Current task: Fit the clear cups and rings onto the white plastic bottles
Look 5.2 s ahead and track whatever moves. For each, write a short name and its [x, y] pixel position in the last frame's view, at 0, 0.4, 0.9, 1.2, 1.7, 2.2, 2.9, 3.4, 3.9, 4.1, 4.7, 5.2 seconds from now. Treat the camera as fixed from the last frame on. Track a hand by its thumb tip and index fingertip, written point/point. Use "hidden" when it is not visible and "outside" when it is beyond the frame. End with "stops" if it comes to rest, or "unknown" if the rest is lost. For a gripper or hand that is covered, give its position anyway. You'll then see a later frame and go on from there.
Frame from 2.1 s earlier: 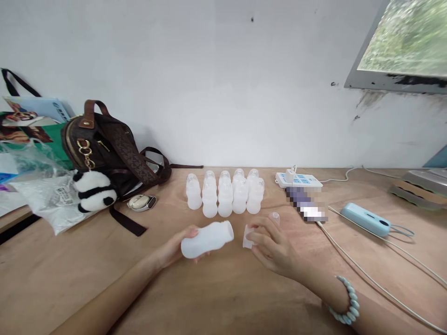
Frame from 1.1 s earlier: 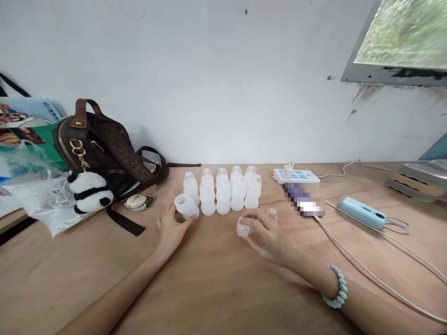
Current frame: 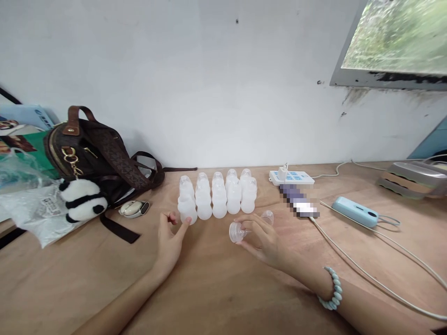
white plastic bottle: [186, 189] [186, 189] [186, 189] [186, 189] [186, 189] [186, 189] [186, 189] [186, 189] [174, 193] [203, 231] [216, 239] [219, 240]
translucent screw ring: [236, 233] [231, 241] [231, 248] [232, 253] [237, 245] [246, 224] [250, 242] [253, 244] stops
clear silicone nipple: [244, 233] [237, 242] [238, 249] [239, 252] [229, 249] [227, 252] stops
clear plastic cup cap: [184, 181] [184, 181] [184, 181] [184, 181] [184, 181] [184, 181] [184, 181] [185, 180] [173, 188] [238, 238] [245, 241] [253, 238]
left hand: [190, 217]/[178, 222] [233, 239]/[237, 246] [235, 248]/[236, 248] [236, 249]/[236, 249] [235, 248]/[237, 250] [225, 249]/[222, 253] [219, 239]/[219, 247] [192, 185]/[183, 176] [189, 188]/[184, 182] [234, 239]/[231, 230] [234, 245]/[233, 237] [238, 246]/[234, 240]
right hand: [240, 239]/[238, 232] [236, 249]/[232, 241] [235, 256]/[232, 249] [231, 268]/[231, 251] [236, 255]/[236, 239] [249, 218]/[245, 226] [253, 248]/[244, 244] [247, 235]/[244, 238] [246, 230]/[243, 232] [239, 246]/[236, 229] [235, 249]/[248, 247] [242, 243]/[252, 239]

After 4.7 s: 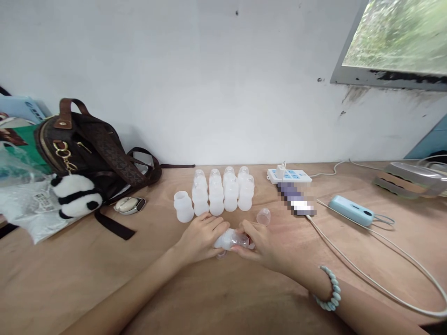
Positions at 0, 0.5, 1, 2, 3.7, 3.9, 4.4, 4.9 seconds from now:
white plastic bottle: [211, 237] [213, 238] [202, 218] [209, 233] [210, 245] [190, 235] [227, 245] [251, 272]
translucent screw ring: [229, 239] [234, 238] [219, 217] [235, 238] [237, 240] [244, 225] [243, 221] [235, 227]
clear silicone nipple: hidden hidden [229, 215] hidden [246, 244] [253, 228] [251, 231] [249, 234]
clear plastic cup cap: [240, 239] [248, 236] [260, 204] [267, 214] stops
left hand: [230, 243]/[228, 235] [233, 244]/[229, 238] [210, 222]/[211, 218] [227, 229]/[233, 223] [219, 257]/[219, 247] [198, 236]/[204, 234] [179, 232]/[183, 226] [254, 293]/[244, 242]
right hand: [230, 246]/[243, 245] [237, 241]/[247, 236] [258, 204]/[263, 203] [231, 234]/[235, 232] [237, 243]/[228, 251] [246, 233]/[235, 244] [251, 224]/[237, 226] [242, 232]/[229, 227]

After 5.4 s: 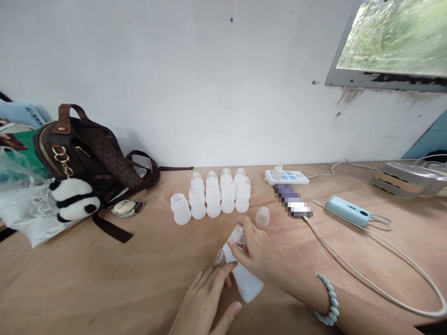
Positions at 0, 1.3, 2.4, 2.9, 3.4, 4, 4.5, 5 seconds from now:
white plastic bottle: [244, 274] [179, 229] [180, 208] stops
translucent screw ring: [237, 236] [235, 245] [243, 221] [240, 220] [225, 235] [217, 252] [219, 259] [221, 257]
clear silicone nipple: [243, 239] [244, 246] [249, 223] [247, 222] [234, 235] [223, 254] [228, 259] [228, 252]
left hand: [233, 301]/[239, 267] [186, 231]/[176, 223] [228, 268]/[235, 256] [224, 255]/[224, 256] [218, 242]/[223, 240] [225, 252]/[228, 257] [225, 254]/[223, 265] [223, 254]/[217, 267]
right hand: [234, 239]/[233, 229] [231, 259]/[235, 233] [241, 228]/[244, 213] [240, 226]/[240, 211] [227, 246]/[226, 236] [226, 258]/[219, 253] [225, 268]/[217, 249] [220, 279]/[217, 248]

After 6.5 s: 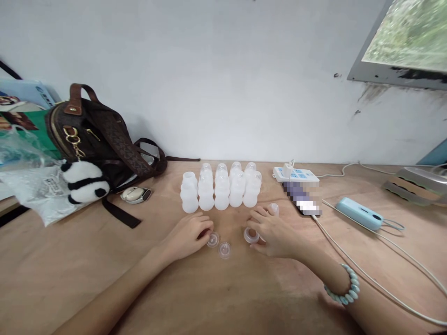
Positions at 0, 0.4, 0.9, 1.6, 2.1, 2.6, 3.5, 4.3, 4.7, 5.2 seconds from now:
white plastic bottle: [206, 196] [206, 196] [206, 196] [206, 196] [206, 196] [205, 196] [226, 227] [200, 212] [208, 221] [216, 238]
translucent screw ring: hidden hidden hidden hidden hidden hidden [247, 227] [212, 199] [223, 215] [237, 237]
clear silicone nipple: [225, 249] [225, 249] [225, 249] [226, 258] stops
clear silicone nipple: [213, 239] [212, 241] [215, 250] [213, 255] [213, 261] stops
clear silicone nipple: hidden hidden hidden hidden hidden hidden hidden [218, 191] [231, 211] [246, 239]
clear plastic cup cap: hidden hidden hidden hidden hidden [208, 181] [266, 226] [297, 206] [287, 224] [287, 224]
left hand: [210, 231]/[207, 240] [206, 231]/[216, 236] [213, 257]/[217, 255] [208, 262]/[211, 259] [216, 276]/[213, 259] [210, 188]/[202, 172] [242, 238]/[249, 214] [216, 218]/[212, 206] [215, 227]/[216, 212] [216, 229]/[229, 219]
right hand: [253, 242]/[253, 237] [248, 232]/[250, 230] [236, 249]/[231, 242] [229, 253]/[224, 259] [230, 257]/[223, 257] [241, 242]/[235, 245] [250, 233]/[256, 222] [290, 208]/[295, 205] [283, 207]/[284, 198] [232, 245]/[235, 236]

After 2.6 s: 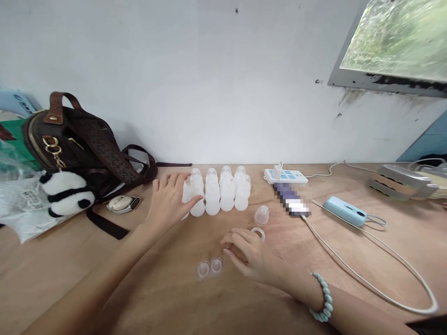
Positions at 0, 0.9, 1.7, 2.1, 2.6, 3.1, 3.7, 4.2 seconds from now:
white plastic bottle: [196, 202] [215, 233] [189, 219] [198, 227] [206, 244] [210, 250] [204, 246] [205, 247]
translucent screw ring: hidden [235, 232] [201, 206] [213, 220] [226, 243] [226, 250] [221, 246] [222, 244]
clear silicone nipple: hidden hidden [207, 197] [221, 216] [236, 244] [236, 250] [230, 245] [231, 242]
clear plastic cup cap: [196, 187] [250, 231] [283, 208] [275, 226] stops
left hand: [200, 194]/[191, 179] [231, 243]/[237, 219] [204, 225]/[201, 212] [205, 233]/[206, 218] [206, 236]/[219, 225] [211, 250]/[220, 234] [204, 246]/[215, 229] [202, 245]/[214, 228]
right hand: [230, 248]/[224, 251] [238, 238]/[243, 227] [279, 210]/[284, 207] [273, 210]/[273, 200] [221, 251]/[225, 242] [217, 261]/[223, 247] [219, 259]/[217, 238] [220, 254]/[219, 236]

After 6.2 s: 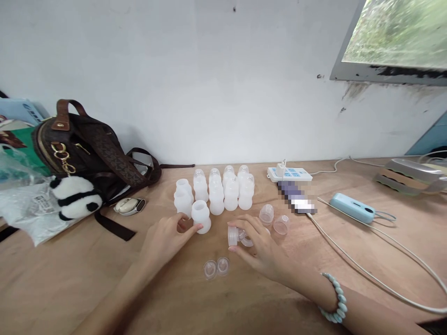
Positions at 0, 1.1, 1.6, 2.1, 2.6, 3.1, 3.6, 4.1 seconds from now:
white plastic bottle: [201, 217] [200, 204] stops
translucent screw ring: [233, 236] [230, 237] [222, 245] [221, 253] [224, 259] [231, 249] [246, 257] [258, 252]
clear silicone nipple: [242, 235] [238, 235] [229, 246] [227, 253] [233, 255] [228, 258] [210, 250] [209, 249]
left hand: [198, 222]/[189, 231] [207, 228]/[211, 223] [228, 245]/[230, 254] [231, 253]/[229, 263] [233, 255]/[227, 271] [227, 253]/[222, 269] [210, 243]/[205, 255] [210, 239]/[207, 249]
right hand: [234, 244]/[228, 228] [232, 246]/[230, 233] [229, 255]/[224, 248] [227, 262]/[223, 255] [224, 278]/[219, 253] [236, 260]/[225, 239] [255, 264]/[243, 258] [266, 259]/[252, 256]

